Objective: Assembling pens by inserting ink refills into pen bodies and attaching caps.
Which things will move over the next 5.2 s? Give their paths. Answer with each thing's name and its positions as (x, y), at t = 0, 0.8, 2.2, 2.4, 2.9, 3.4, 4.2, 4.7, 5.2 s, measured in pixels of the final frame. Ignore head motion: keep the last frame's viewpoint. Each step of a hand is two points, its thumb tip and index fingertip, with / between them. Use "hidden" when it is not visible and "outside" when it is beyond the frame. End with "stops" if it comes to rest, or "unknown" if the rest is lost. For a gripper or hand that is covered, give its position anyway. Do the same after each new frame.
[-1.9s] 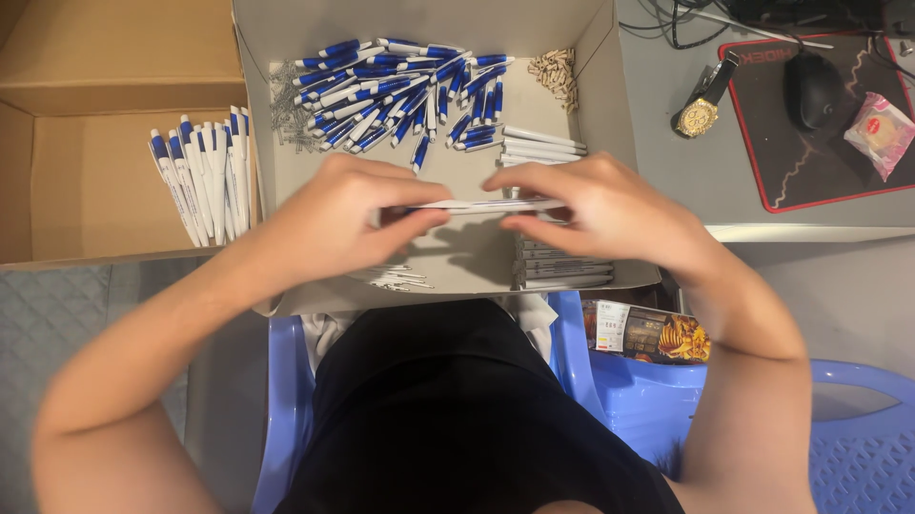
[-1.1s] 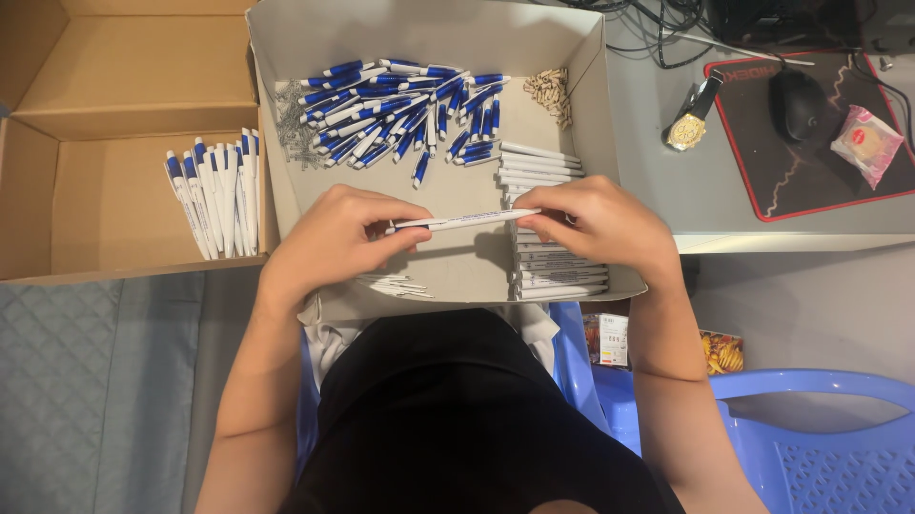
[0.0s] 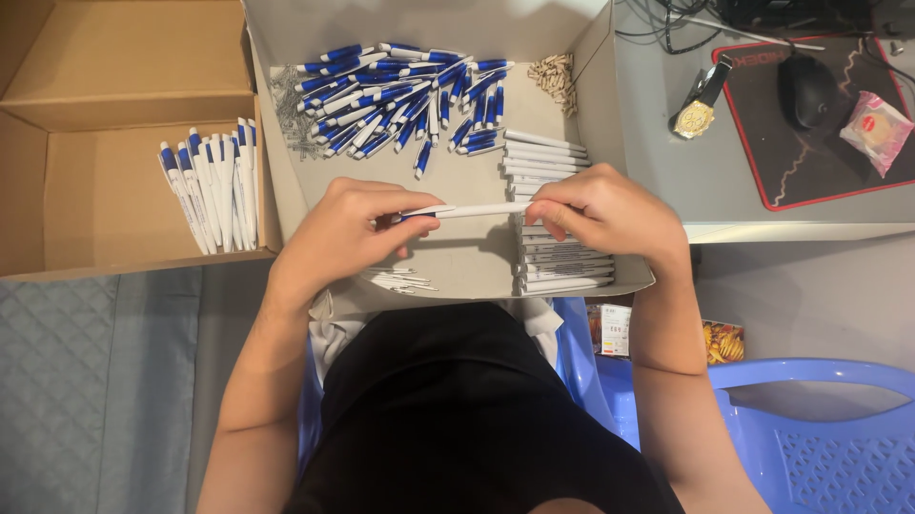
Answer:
white pen with blue cap: (472, 211) (471, 207) (486, 220) (480, 217) (472, 203) (473, 201) (472, 208) (480, 206) (481, 192)
left hand: (428, 226)/(447, 209) (421, 223)/(441, 216) (426, 229)/(450, 215) (419, 221)/(443, 211) (409, 215)/(426, 208) (415, 219)/(432, 200) (419, 226)/(432, 208) (425, 218)/(439, 203) (421, 202)/(437, 200)
right hand: (528, 201)/(546, 230) (533, 210)/(525, 206) (551, 199)/(563, 250) (553, 197)/(542, 224) (541, 201)/(531, 194) (538, 191)/(532, 204) (533, 193)/(556, 226) (544, 184)/(551, 231) (537, 190)/(533, 197)

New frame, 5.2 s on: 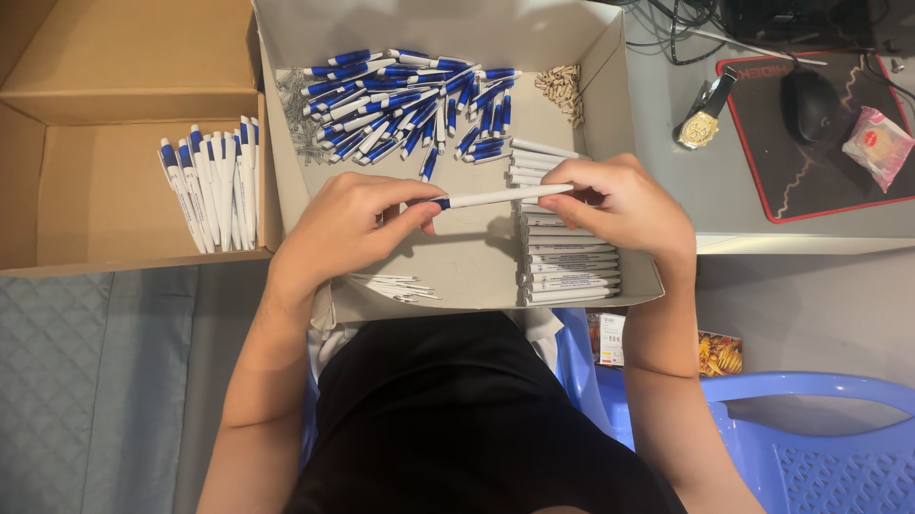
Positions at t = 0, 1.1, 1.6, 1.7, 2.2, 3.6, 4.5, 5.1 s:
left hand: (431, 206)/(447, 204) (437, 216)/(448, 200) (438, 219)/(450, 204) (439, 220)/(450, 203) (439, 222)/(448, 203) (440, 222)/(449, 203) (441, 222)/(450, 202) (438, 213)/(443, 230)
right hand: (548, 196)/(544, 202) (544, 197)/(564, 231) (549, 192)/(555, 236) (549, 191)/(553, 237) (552, 189)/(563, 242) (538, 199)/(587, 235) (548, 194)/(560, 242) (539, 209)/(535, 204)

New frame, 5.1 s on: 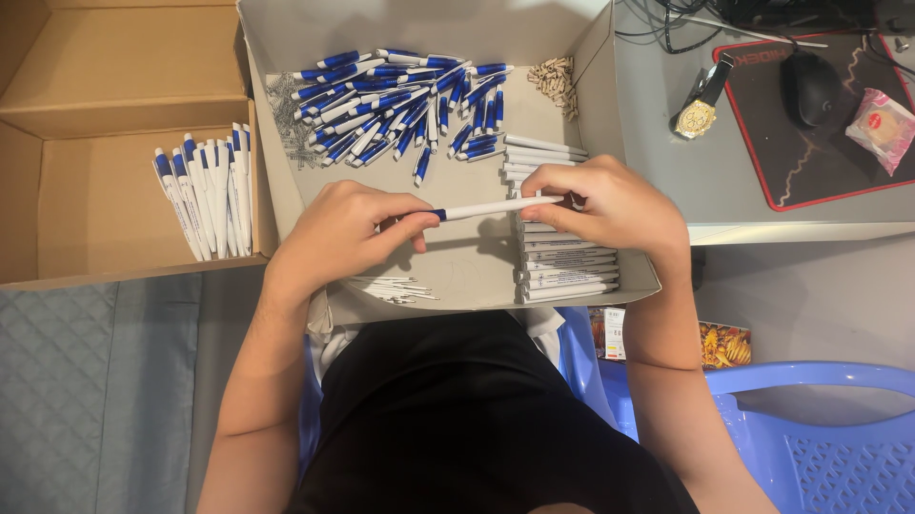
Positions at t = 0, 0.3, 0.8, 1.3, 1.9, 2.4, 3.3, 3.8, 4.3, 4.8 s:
white pen with blue cap: (482, 208) (482, 212) (480, 214) (482, 218) (484, 205) (488, 205) (484, 205) (427, 158) (152, 53) (148, 130)
left hand: (427, 216)/(434, 232) (427, 227)/(435, 219) (427, 233)/(433, 212) (421, 237)/(426, 214) (434, 226)/(440, 207) (431, 210)/(443, 199) (427, 211)/(441, 197) (378, 165)/(374, 139) outside (123, 56)/(117, 51)
right hand: (530, 208)/(526, 203) (527, 210)/(524, 214) (522, 204)/(538, 227) (528, 208)/(540, 230) (529, 205)/(518, 196) (526, 206)/(514, 207) (523, 212)/(531, 223) (537, 200)/(527, 206) (547, 204)/(534, 207) (545, 199)/(535, 203)

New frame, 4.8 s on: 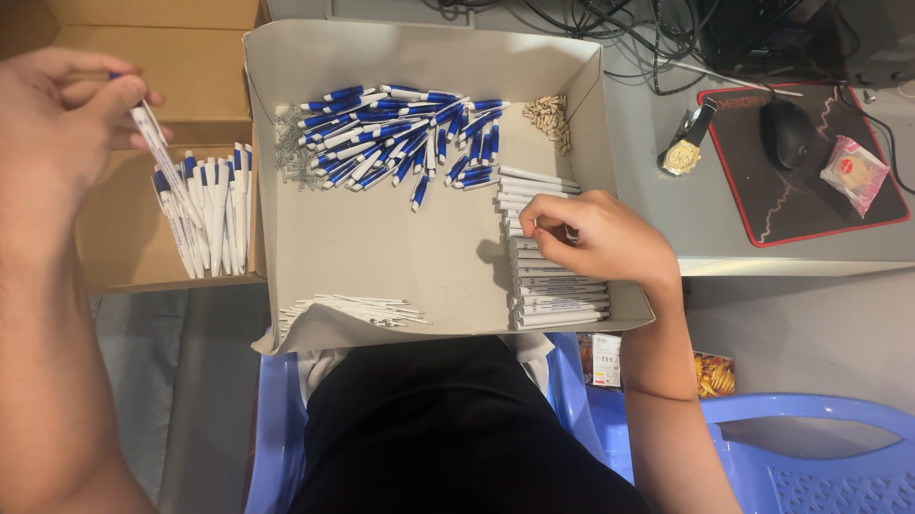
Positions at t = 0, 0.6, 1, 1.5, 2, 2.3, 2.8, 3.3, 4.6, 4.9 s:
white pen with blue cap: (162, 154) (202, 197) (224, 208) (224, 208) (224, 208) (224, 208) hidden hidden hidden hidden
thin white ink refill: hidden hidden hidden hidden (379, 300) (384, 295) (429, 240) (511, 226) (528, 253) (528, 252)
left hand: (138, 79)/(132, 74) (219, 145)/(196, 140) (229, 129)/(193, 113) (364, 296)/(366, 287) (358, 300)/(353, 297) (362, 293)/(355, 292) (410, 260)/(399, 260) (483, 233)/(473, 236) (282, 149)/(292, 166) (283, 150)/(292, 167)
right hand: (544, 231)/(533, 233) (545, 233)/(532, 239) (548, 236)/(535, 246) (545, 233)/(537, 234) (540, 233)/(532, 230) (541, 232)/(533, 230) (537, 233)/(527, 234) (534, 230)/(509, 226) (534, 237)/(535, 247) (535, 236)/(536, 247)

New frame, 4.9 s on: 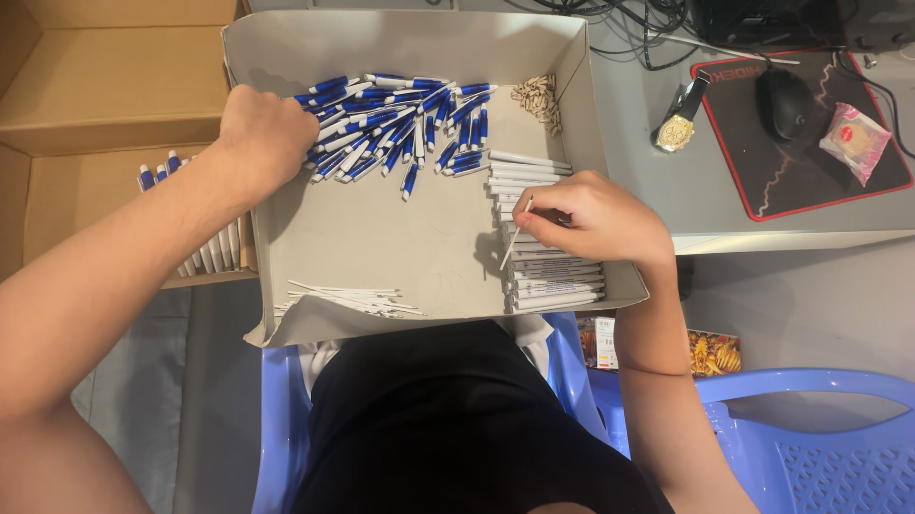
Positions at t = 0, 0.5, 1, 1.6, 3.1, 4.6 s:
thin white ink refill: (516, 234) (516, 234) (519, 225) (555, 187) (565, 193) (567, 208)
small metal spring: hidden hidden hidden (492, 156) (543, 181) (534, 209)
left hand: (269, 144)/(279, 161) (269, 142)/(287, 129) (294, 46)/(303, 27) (473, 158)/(483, 142) (501, 134)/(514, 121) (481, 157)/(480, 148)
right hand: (522, 217)/(524, 228) (523, 217)/(524, 228) (532, 209)/(514, 225) (544, 185)/(574, 215) (547, 186)/(559, 195) (532, 208)/(547, 208)

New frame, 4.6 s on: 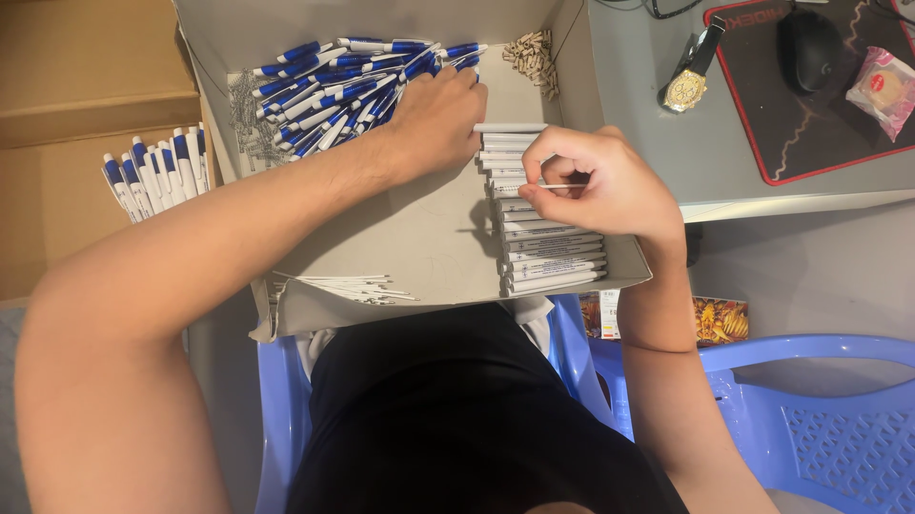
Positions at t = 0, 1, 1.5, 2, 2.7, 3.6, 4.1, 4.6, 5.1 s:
thin white ink refill: (562, 186) (590, 161) (520, 171) (468, 163) (435, 186) (447, 203) stops
small metal spring: (526, 187) (551, 153) (458, 172) hidden hidden hidden hidden hidden hidden
white pen barrel: (509, 128) (415, 143) (386, 176) (392, 189) (425, 184) (436, 199) stops
left hand: (472, 128)/(470, 118) (458, 145)/(462, 132) (431, 181)/(436, 165) (446, 195)/(439, 181) (435, 203)/(434, 191) (440, 216)/(437, 207) stops
right hand: (524, 186)/(540, 187) (547, 152)/(553, 154) (493, 166)/(485, 177) (435, 159)/(447, 144) (528, 27)/(528, 44) (525, 43)/(538, 50) (534, 45)/(542, 50) (528, 52)/(535, 46) (518, 50)/(523, 54)

